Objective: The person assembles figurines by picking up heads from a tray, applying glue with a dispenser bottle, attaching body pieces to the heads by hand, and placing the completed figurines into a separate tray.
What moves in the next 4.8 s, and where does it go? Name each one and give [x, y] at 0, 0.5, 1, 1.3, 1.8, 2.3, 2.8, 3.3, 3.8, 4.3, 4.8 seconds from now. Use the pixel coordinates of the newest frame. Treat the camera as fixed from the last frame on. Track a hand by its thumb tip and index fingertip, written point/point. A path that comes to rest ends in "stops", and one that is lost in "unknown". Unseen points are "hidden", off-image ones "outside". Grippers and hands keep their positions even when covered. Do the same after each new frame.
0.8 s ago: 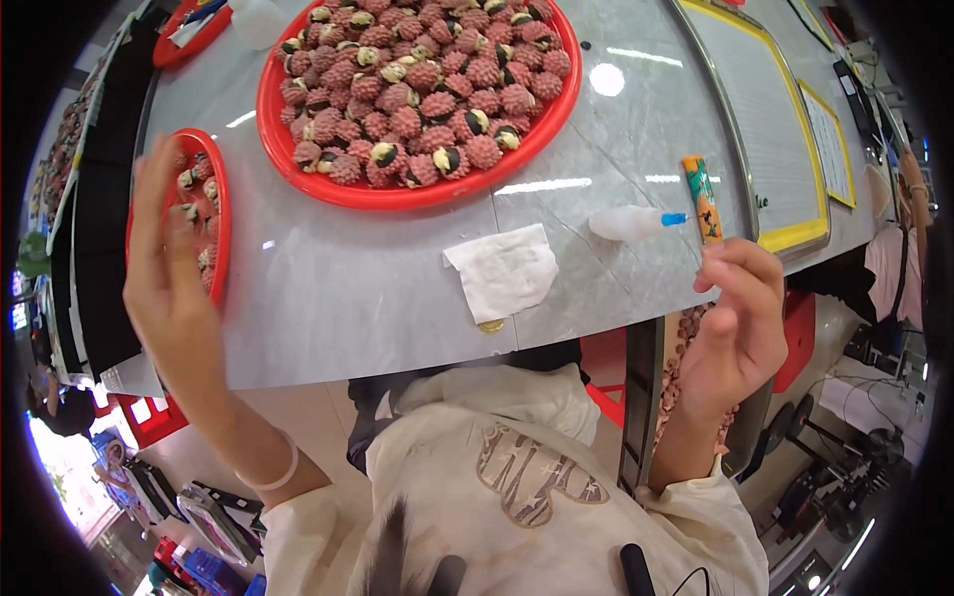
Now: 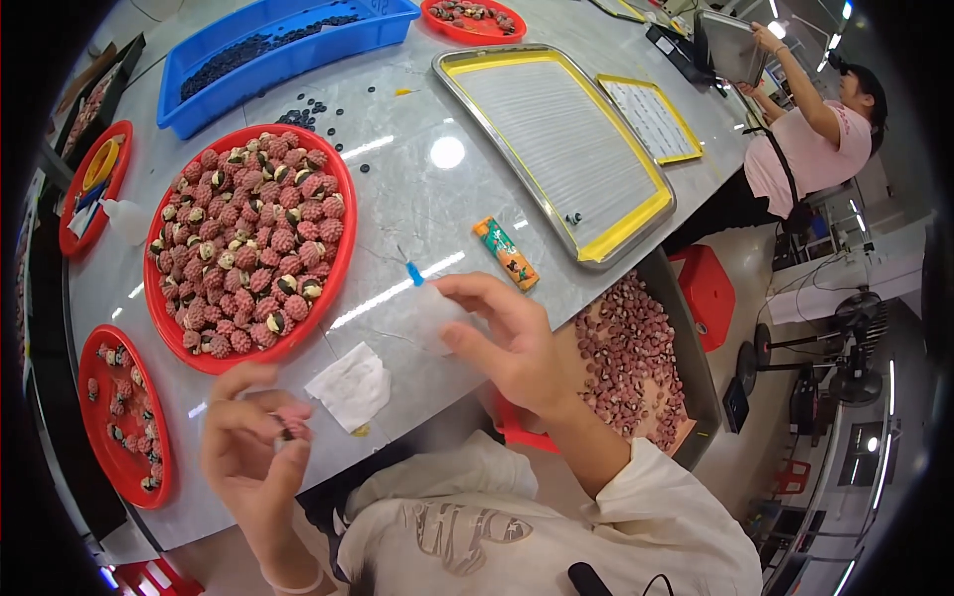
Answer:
translucent glue bottle with blue nozzle: [438, 313] [482, 330] [491, 357] [476, 370] [454, 431] [498, 312] [456, 294] stops
pink figurine head with cream face: [292, 431] [370, 427] [402, 420] [395, 419] [395, 426] [391, 429] [377, 425] [372, 427] [389, 431] [398, 431] [399, 439]
small blue-gray figurine body: [574, 219] [574, 219] [574, 219] [574, 219] [574, 219] [574, 219] [582, 220] [592, 222] [587, 279] [461, 423] [424, 432]
left hand: [303, 435]/[274, 423] [373, 442]/[358, 416] [398, 427]/[392, 395] [396, 432]/[391, 396] [398, 440]/[389, 403] [393, 445]/[389, 407] [376, 436]/[371, 404] [375, 430]/[366, 408] [388, 441]/[382, 406] [391, 447]/[390, 403] [398, 464]/[387, 420]
right hand: [446, 330]/[442, 288] [501, 342]/[487, 301] [552, 343]/[507, 314] [534, 362]/[505, 313] [501, 485]/[502, 396] [511, 326]/[539, 283] [572, 239]/[569, 219] [598, 226]/[598, 208] [608, 286]/[585, 244] [488, 425]/[483, 383] [438, 452]/[438, 418]

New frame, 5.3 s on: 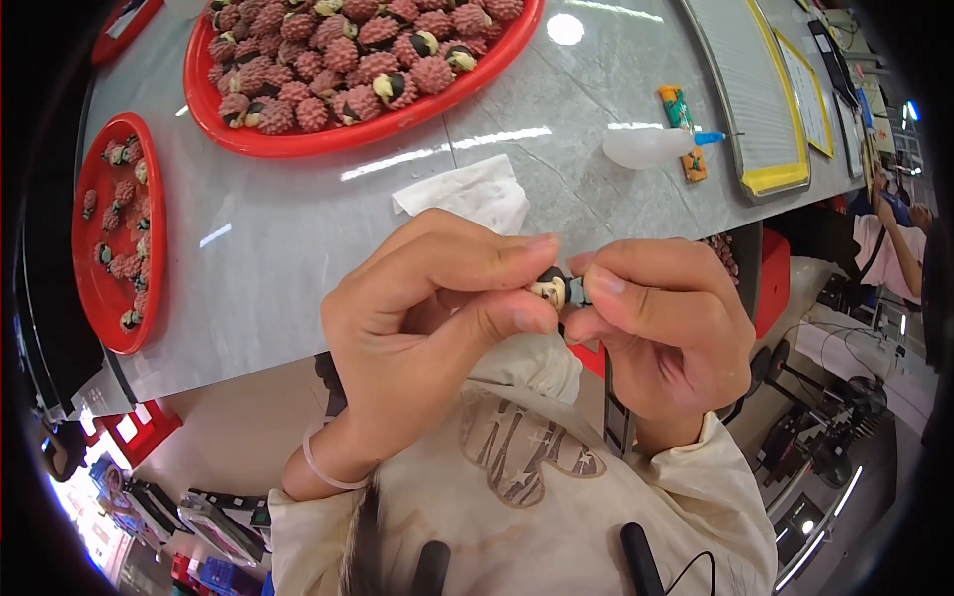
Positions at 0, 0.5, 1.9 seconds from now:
left hand: [561, 318]/[533, 259] [530, 313]/[532, 256] [125, 200]/[106, 154]
right hand: [582, 290]/[606, 277] [553, 311]/[599, 286] [562, 283]/[565, 263]

